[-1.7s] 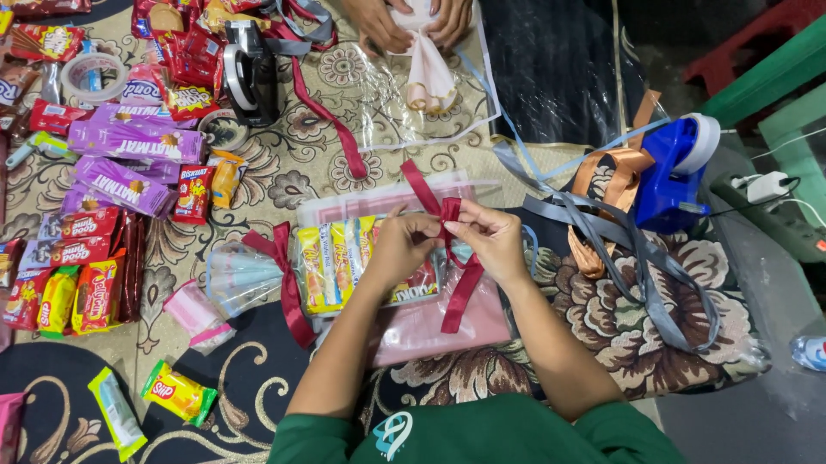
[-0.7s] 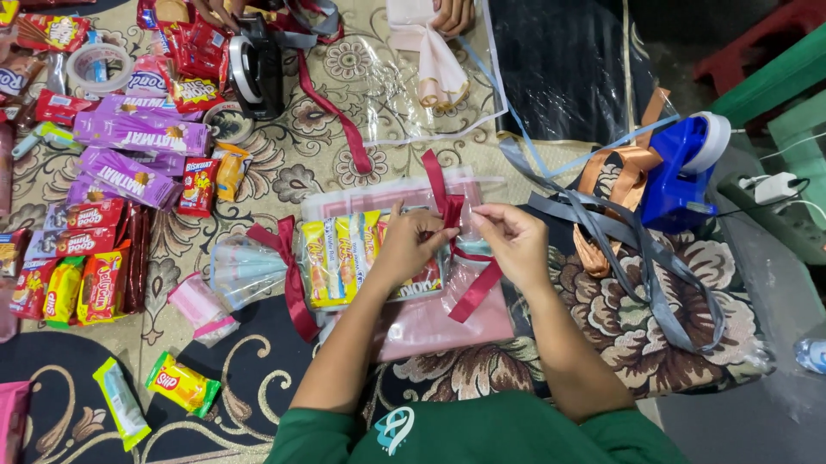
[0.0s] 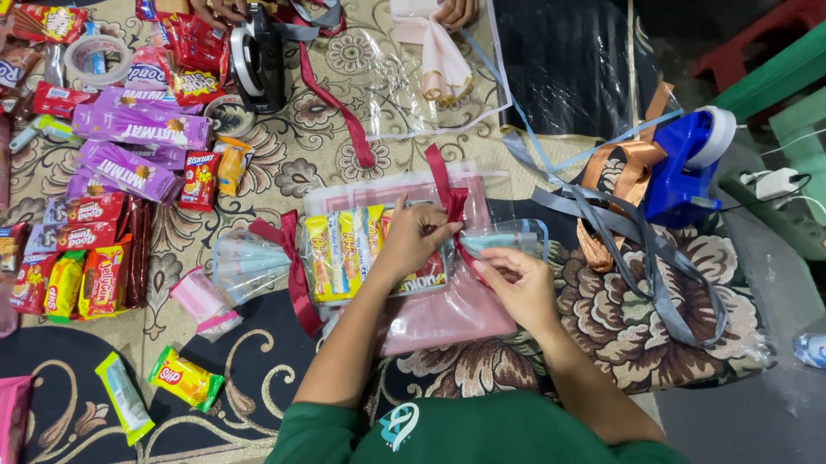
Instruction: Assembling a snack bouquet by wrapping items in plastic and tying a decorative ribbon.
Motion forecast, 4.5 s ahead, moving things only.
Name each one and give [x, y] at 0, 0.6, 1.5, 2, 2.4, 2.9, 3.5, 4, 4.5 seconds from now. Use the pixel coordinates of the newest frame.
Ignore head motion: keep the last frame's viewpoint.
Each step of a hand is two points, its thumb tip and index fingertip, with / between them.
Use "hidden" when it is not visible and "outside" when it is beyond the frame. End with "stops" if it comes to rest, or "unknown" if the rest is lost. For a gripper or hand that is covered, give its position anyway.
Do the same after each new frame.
left hand: [459, 228]/[449, 237] [461, 230]/[454, 232] [454, 222]/[449, 220] [447, 230]/[447, 227] [450, 232]/[447, 233] [447, 242]/[450, 236] [441, 230]/[447, 230] [449, 220]/[442, 216] [459, 231]/[442, 236]
right hand: [476, 266]/[478, 252] [459, 294]/[469, 277] [450, 263]/[446, 250] [450, 234]/[456, 224] [453, 242]/[448, 243] [461, 229]/[476, 226] [448, 247]/[446, 241] [466, 235]/[452, 231] [459, 262]/[469, 230]

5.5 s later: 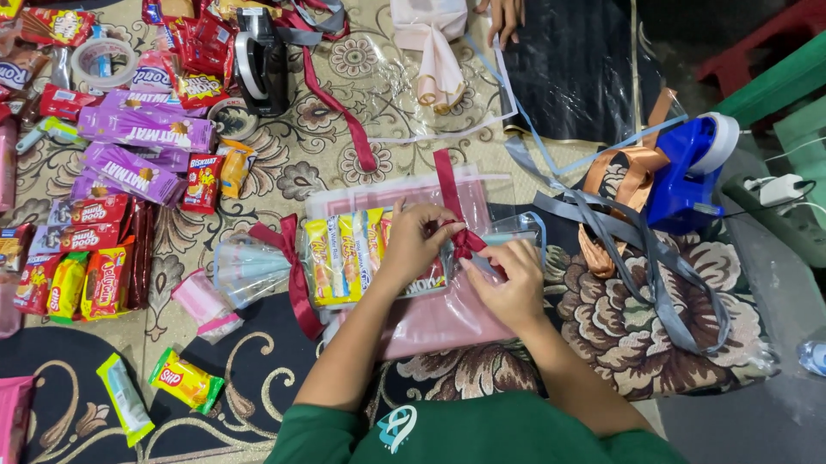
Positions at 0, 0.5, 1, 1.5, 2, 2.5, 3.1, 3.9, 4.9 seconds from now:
left hand: [464, 228]/[459, 223] [463, 224]/[456, 220] [465, 225]/[458, 222] [461, 221]/[459, 218] [459, 210]/[461, 208] [452, 207]/[458, 207] [471, 188]/[484, 185] [457, 192]/[434, 200] [472, 287]/[465, 279]
right hand: [466, 259]/[478, 255] [476, 259]/[474, 265] [469, 259]/[470, 253] [456, 275]/[447, 277] [456, 291]/[451, 287] [459, 286]/[450, 289] [459, 283]/[451, 285] [478, 275]/[482, 275] [480, 288]/[476, 272]

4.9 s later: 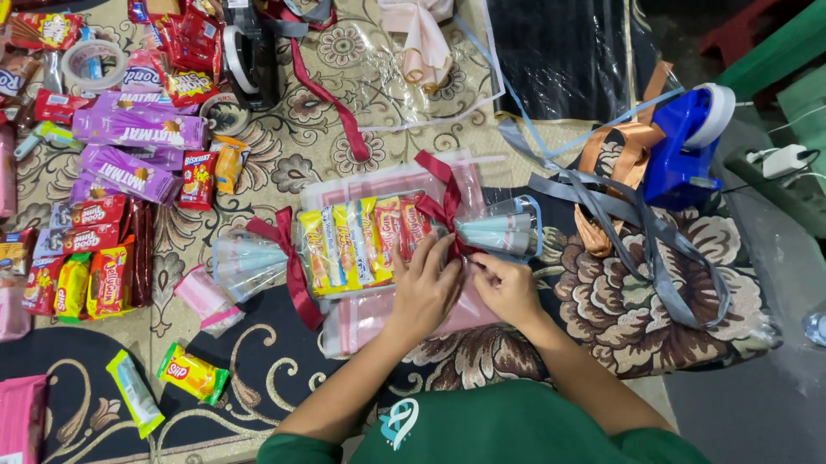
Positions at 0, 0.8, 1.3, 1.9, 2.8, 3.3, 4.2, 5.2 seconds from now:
left hand: [464, 271]/[457, 264] [463, 275]/[451, 277] [457, 270]/[449, 274] [439, 240]/[426, 220] [457, 200]/[448, 202] [447, 176]/[449, 205] [433, 211]/[431, 206] [444, 200]/[435, 194]
right hand: [474, 273]/[470, 257] [464, 269]/[465, 269] [464, 279]/[461, 259] [464, 271]/[461, 271] [472, 271]/[460, 269] [467, 270]/[455, 270] [460, 267]/[450, 267] [457, 276]/[454, 279]

